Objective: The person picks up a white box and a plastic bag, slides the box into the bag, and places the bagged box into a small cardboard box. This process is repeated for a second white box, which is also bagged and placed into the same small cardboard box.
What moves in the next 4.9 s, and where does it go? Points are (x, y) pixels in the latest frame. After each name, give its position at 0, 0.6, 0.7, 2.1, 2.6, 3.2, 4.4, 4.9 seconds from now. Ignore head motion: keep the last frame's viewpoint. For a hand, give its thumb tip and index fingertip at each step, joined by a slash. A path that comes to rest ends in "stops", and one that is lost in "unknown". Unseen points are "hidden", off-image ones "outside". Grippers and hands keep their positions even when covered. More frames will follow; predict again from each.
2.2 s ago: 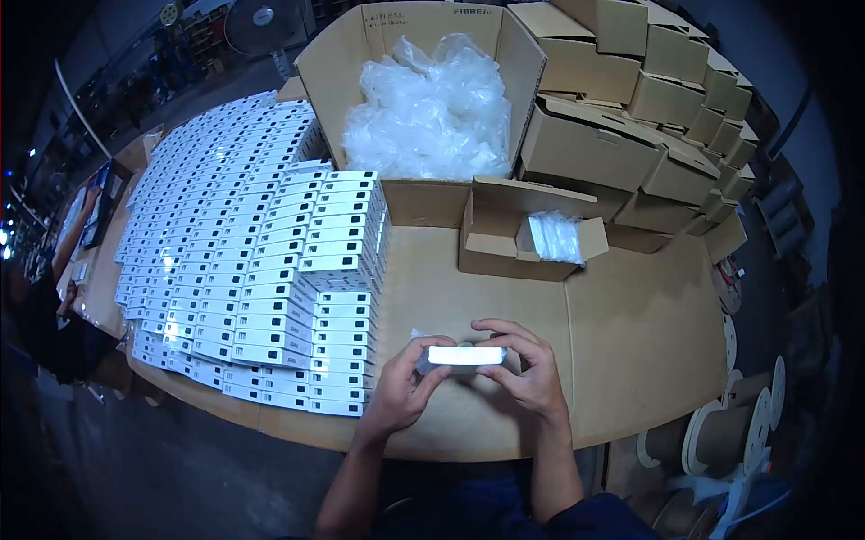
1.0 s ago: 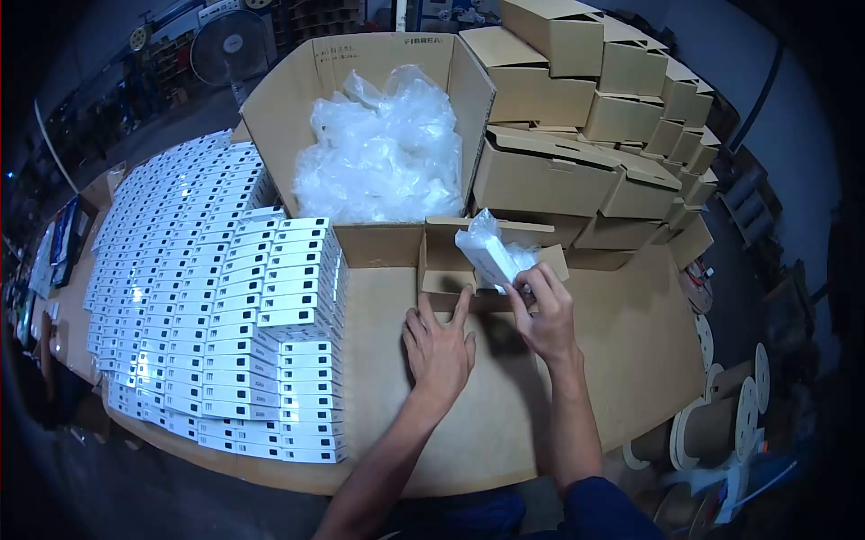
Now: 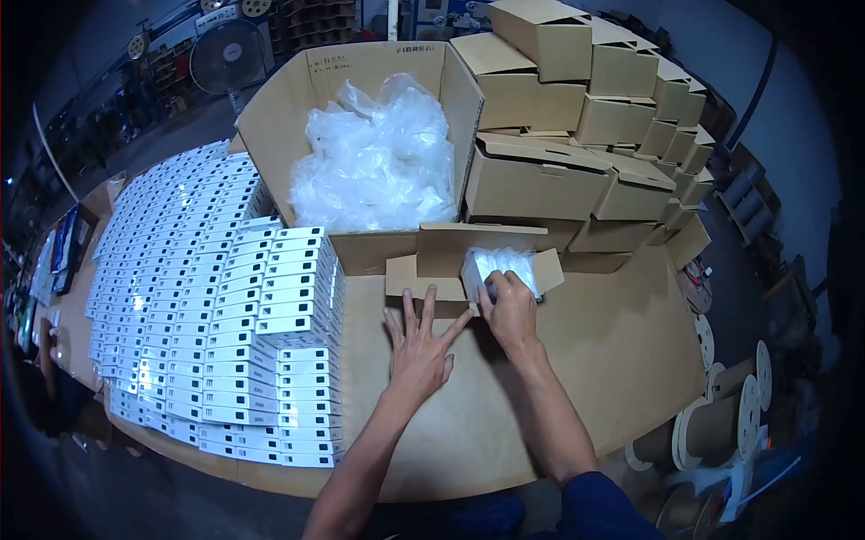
white box with logo: (291, 333) (291, 333) (291, 333) (288, 321) (350, 321) (461, 191) (433, 183) (431, 337)
clear plastic bag: hidden hidden hidden hidden hidden (381, 140) (377, 207) (375, 355)
left hand: (445, 357)/(471, 311) (438, 340)/(437, 320) (430, 343)/(427, 327) (296, 369)/(289, 339) (354, 377)/(355, 354) (393, 142)/(391, 132) (342, 178)/(337, 183) (343, 286)/(355, 278)
right hand: (482, 288)/(491, 283) (487, 297)/(489, 288) (490, 295)/(492, 289) (345, 344)/(313, 298) (380, 332)/(355, 294) (454, 211)/(441, 198) (410, 211)/(407, 185) (411, 370)/(412, 367)

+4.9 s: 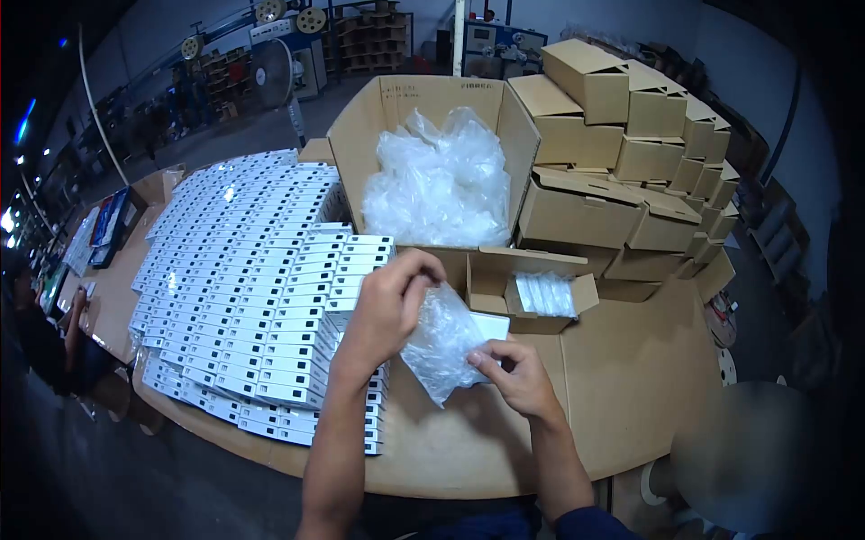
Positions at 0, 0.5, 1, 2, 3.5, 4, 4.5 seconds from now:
white box with logo: (484, 337) (499, 355) (509, 358) (509, 364) (532, 329) (475, 344) (476, 343)
clear plastic bag: (441, 343) (464, 356) (472, 367) (459, 361) (465, 390) stops
left hand: (423, 281)/(435, 274) (450, 351)/(442, 347) (467, 359)/(461, 338) (441, 363)/(441, 354) (465, 404)/(453, 383) (470, 406)/(456, 381) (474, 403)/(456, 369)
right hand: (468, 360)/(467, 360) (477, 378)/(480, 376) (492, 377)/(493, 378) (485, 384)/(490, 383) (543, 339)/(562, 302) (497, 344)/(480, 339) (512, 327)/(481, 320)

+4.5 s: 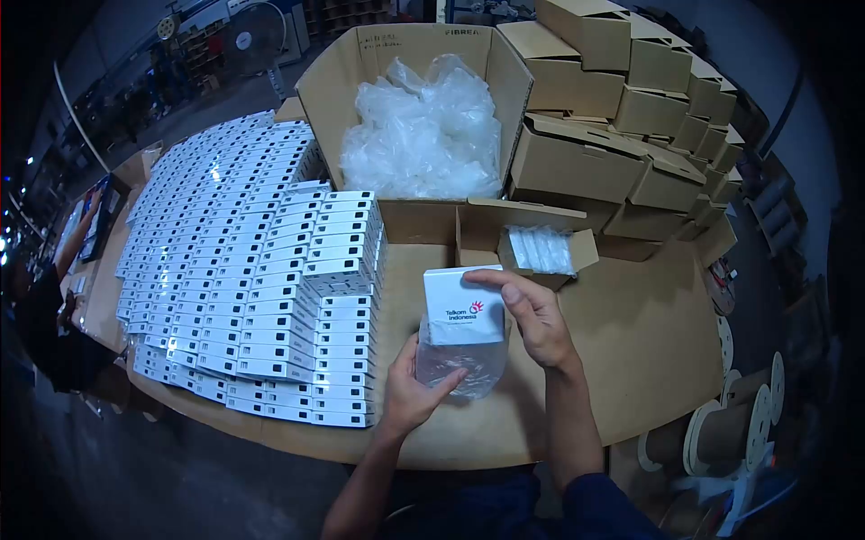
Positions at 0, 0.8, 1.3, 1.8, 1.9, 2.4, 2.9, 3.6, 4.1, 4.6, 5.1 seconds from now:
white box with logo: (465, 306) (458, 341) (457, 361) (463, 358) (462, 360) (462, 369) (452, 360) (454, 372) (461, 369) (462, 360) (506, 241)
clear plastic bag: (461, 359) (459, 376) (457, 358) (453, 363) (452, 365) (451, 366) (445, 356) (450, 369) (457, 369) (456, 360) (500, 236)
left hand: (466, 372)/(445, 334) (421, 349)/(437, 329) (415, 361)/(425, 330) (424, 360)/(441, 343) (422, 357)/(442, 346) (448, 371)/(451, 355) (422, 349)/(433, 350) (422, 357)/(417, 333) (452, 383)/(453, 366) (456, 373)/(457, 348) (461, 313)/(460, 260)
right hand: (506, 288)/(470, 279) (500, 352)/(493, 350) (498, 350)/(489, 342) (467, 372)/(471, 345) (468, 369)/(466, 354) (479, 350)/(465, 346) (483, 384)/(474, 359) (469, 386)/(466, 362) (475, 383)/(472, 359) (491, 373)/(490, 359) (524, 270)/(530, 262)

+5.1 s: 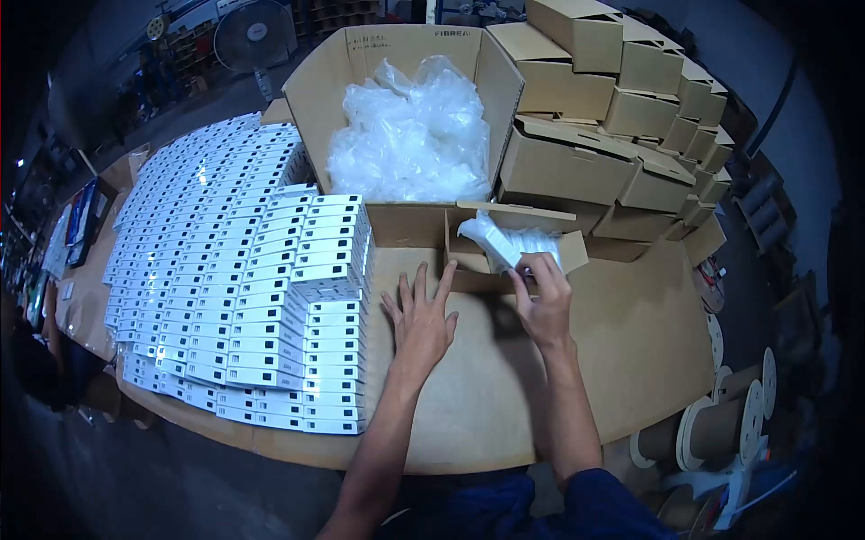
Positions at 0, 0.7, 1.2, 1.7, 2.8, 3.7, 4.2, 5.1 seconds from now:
white box with logo: (324, 281) (324, 281) (324, 281) (324, 281) (403, 270) (452, 91) (482, 98) (474, 78)
clear plastic bag: hidden hidden hidden hidden hidden (389, 95) (392, 82) (408, 70)
left hand: (451, 317)/(449, 264) (453, 315)/(444, 261) (441, 344)/(434, 325) (336, 340)/(323, 326) (389, 312)/(397, 282) (393, 81)/(398, 77) (378, 56)/(377, 48) (387, 71)/(382, 67)
right hand: (514, 273)/(520, 265) (501, 267)/(506, 267) (480, 281)/(484, 251) (378, 305)/(354, 245) (426, 282)/(398, 251) (439, 110)/(431, 82) (468, 115)/(459, 87) (459, 93)/(456, 62)

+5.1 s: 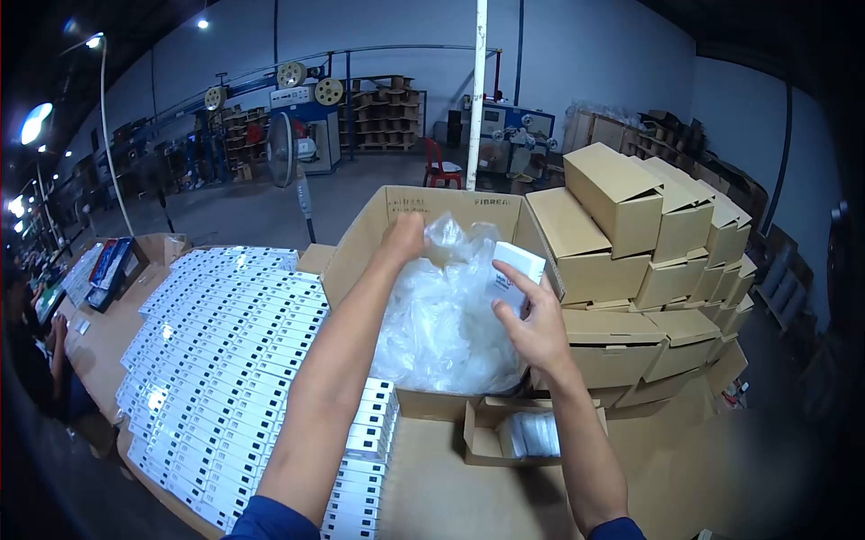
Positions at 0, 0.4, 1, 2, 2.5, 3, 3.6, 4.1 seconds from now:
white box with logo: (514, 278) (519, 295) outside outside outside outside outside outside
clear plastic bag: (446, 240) (446, 256) outside outside outside outside outside outside
left hand: (426, 240)/(421, 234) (440, 276)/(439, 261) outside outside outside outside outside outside/(378, 526)
right hand: (499, 304)/(497, 265) (476, 310)/(502, 278) outside outside outside outside outside outside

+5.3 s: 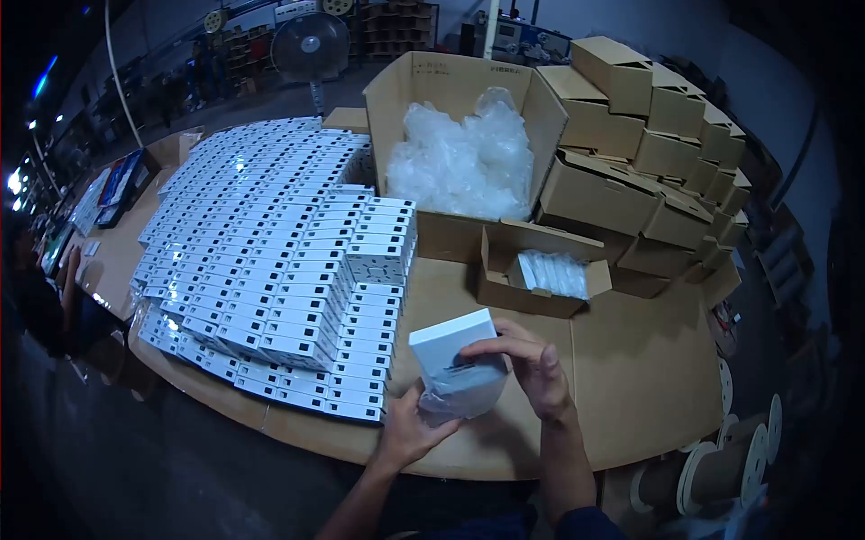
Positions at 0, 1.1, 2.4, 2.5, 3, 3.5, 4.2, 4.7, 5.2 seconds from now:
white box with logo: (457, 351) (449, 379) (459, 398) (460, 400) (463, 395) (477, 395) (473, 386) (524, 299) (523, 257)
clear plastic bag: (462, 386) (448, 393) (450, 403) (451, 399) (459, 391) (467, 392) (468, 387) (520, 294) (522, 251)
left hand: (463, 418)/(441, 380) (414, 394)/(425, 377) (443, 400)/(452, 391) (437, 392)/(448, 394) (417, 380)/(440, 382) (458, 409)/(459, 367) (456, 393)/(463, 377) (473, 345)/(472, 310) (488, 325)/(496, 283)
right hand: (560, 350)/(465, 353) (489, 385)/(485, 384) (475, 408)/(469, 402) (486, 399)/(481, 392) (474, 411)/(470, 389) (485, 406)/(482, 386) (498, 397)/(502, 384) (546, 318)/(552, 314) (530, 282)/(534, 272)

